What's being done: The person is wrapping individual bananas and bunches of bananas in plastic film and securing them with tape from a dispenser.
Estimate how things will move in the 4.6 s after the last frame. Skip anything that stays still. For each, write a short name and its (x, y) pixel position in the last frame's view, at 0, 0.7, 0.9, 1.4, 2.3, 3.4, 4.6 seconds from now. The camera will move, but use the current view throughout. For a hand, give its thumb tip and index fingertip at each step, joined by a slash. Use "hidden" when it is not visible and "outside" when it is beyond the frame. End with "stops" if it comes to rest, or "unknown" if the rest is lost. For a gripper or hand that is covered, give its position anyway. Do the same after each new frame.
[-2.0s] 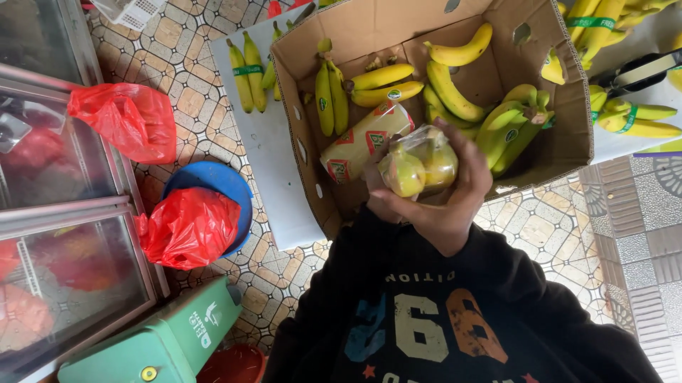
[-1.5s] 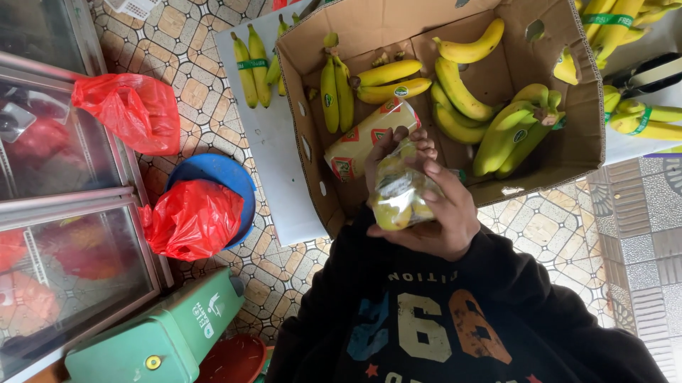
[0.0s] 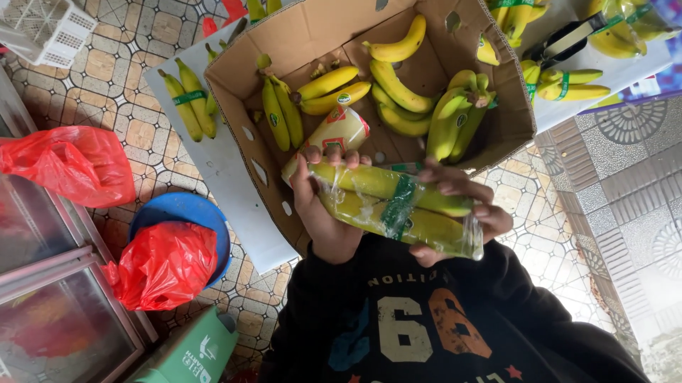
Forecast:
film-wrapped banana bunch with green tape: (392, 206) (382, 202) (379, 201) (409, 180) (393, 189) (550, 161) (612, 25)
left hand: (296, 160)/(318, 163) (279, 175)/(296, 176) (276, 174)/(291, 175) (287, 175)/(311, 137) (382, 242)/(399, 181) (608, 100)/(586, 88) (589, 176)/(563, 159)
right hand: (411, 248)/(479, 209) (474, 239)/(450, 172) (487, 242)/(442, 167) (446, 198)/(477, 125) (455, 175)/(425, 148) (633, 146)/(577, 126) (635, 31)/(660, 32)

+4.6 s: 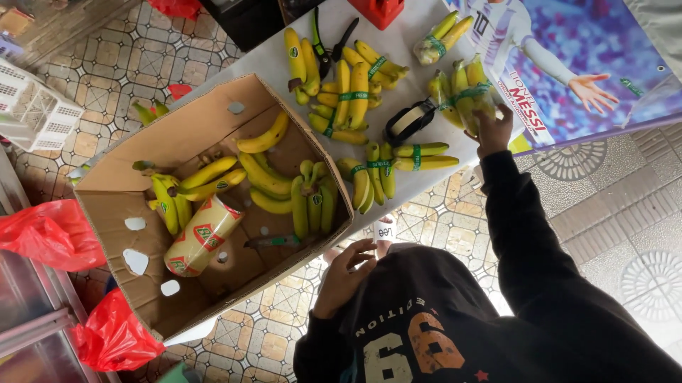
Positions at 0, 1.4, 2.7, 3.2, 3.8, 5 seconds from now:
banana bunch with green tape band: (421, 157) (421, 157) (421, 157) (419, 156) (417, 168) (170, 298)
left hand: (377, 261)/(372, 240) (143, 269)/(150, 265) (179, 274)/(184, 267) (198, 293)/(199, 299) (227, 281)/(229, 278) (119, 279)/(189, 246)
right hand: (473, 106)/(501, 103) (304, 204)/(305, 197) (418, 190)/(424, 170) (426, 176)/(419, 136) (414, 190)/(427, 156) (176, 281)/(176, 291)

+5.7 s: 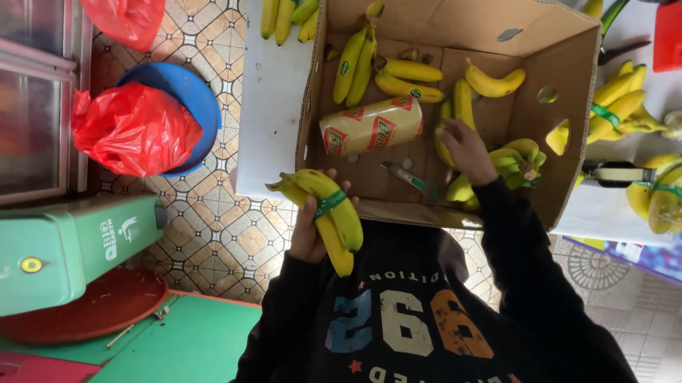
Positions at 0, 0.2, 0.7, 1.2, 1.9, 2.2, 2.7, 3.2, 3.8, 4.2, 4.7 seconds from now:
banana bunch with green tape band: (328, 210) (321, 216) (324, 219) (342, 208) (495, 197) (509, 200) (518, 198) (538, 189) (551, 188) (547, 192) (553, 197)
left hand: (312, 198)/(321, 171) (302, 211)/(308, 181) (306, 212)/(313, 187) (327, 194)/(324, 168) (389, 131)/(386, 122) (384, 128)/(385, 125) (386, 131)/(383, 128) (377, 127)/(376, 119) (382, 131)/(378, 124) (374, 125)/(373, 117) (373, 130)/(370, 124)
right hand: (435, 130)/(442, 121) (405, 123)/(411, 99) (382, 135)/(381, 134) (410, 129)/(392, 129) (525, 202)/(476, 186) (541, 204)/(492, 186) (550, 200)/(504, 182) (573, 191)/(525, 173) (586, 185)/(539, 167) (583, 193)/(538, 174) (594, 197)/(547, 176)

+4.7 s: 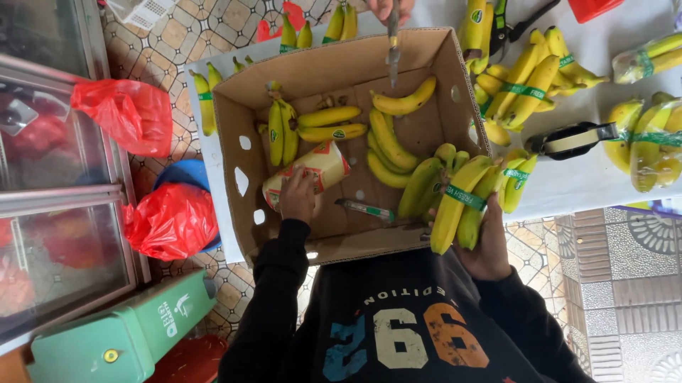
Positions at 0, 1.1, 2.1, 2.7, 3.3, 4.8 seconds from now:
banana bunch with green tape band: (466, 200) (430, 259) (235, 264) (217, 278) (222, 273) (220, 269)
left hand: (308, 180)/(309, 174) (322, 176)/(318, 181) (237, 272)/(250, 243) (222, 280)/(229, 260) (228, 274)/(233, 255) (210, 257)/(229, 251)
right hand: (496, 192)/(457, 180) (457, 267)/(425, 241) (325, 240)/(305, 192) (326, 251)/(318, 235) (290, 182)/(293, 158) (265, 220)/(260, 213)

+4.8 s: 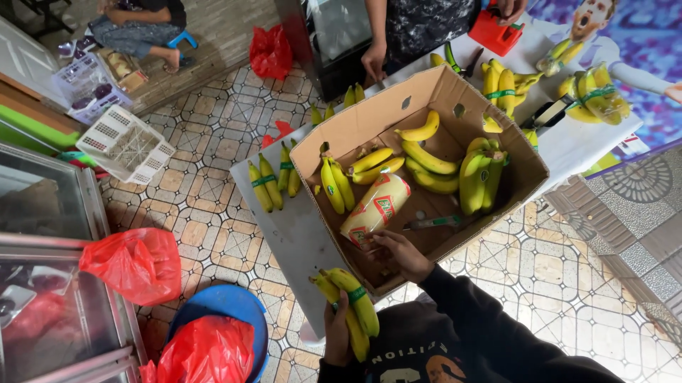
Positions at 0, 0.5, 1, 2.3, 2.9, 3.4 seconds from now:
banana bunch with green tape band: (352, 302) (356, 305) (359, 305) (332, 313) (339, 300) (339, 309)
left hand: (341, 290)/(351, 284) (348, 292)/(359, 289) (352, 292)/(360, 288) (337, 305)/(337, 296) (344, 292)/(344, 284) (344, 303)/(342, 292)
right hand: (376, 236)/(365, 238) (378, 235)/(368, 237) (429, 170)/(423, 165) (451, 21)/(444, 30) (406, 142)/(393, 140) (411, 121)/(403, 129)

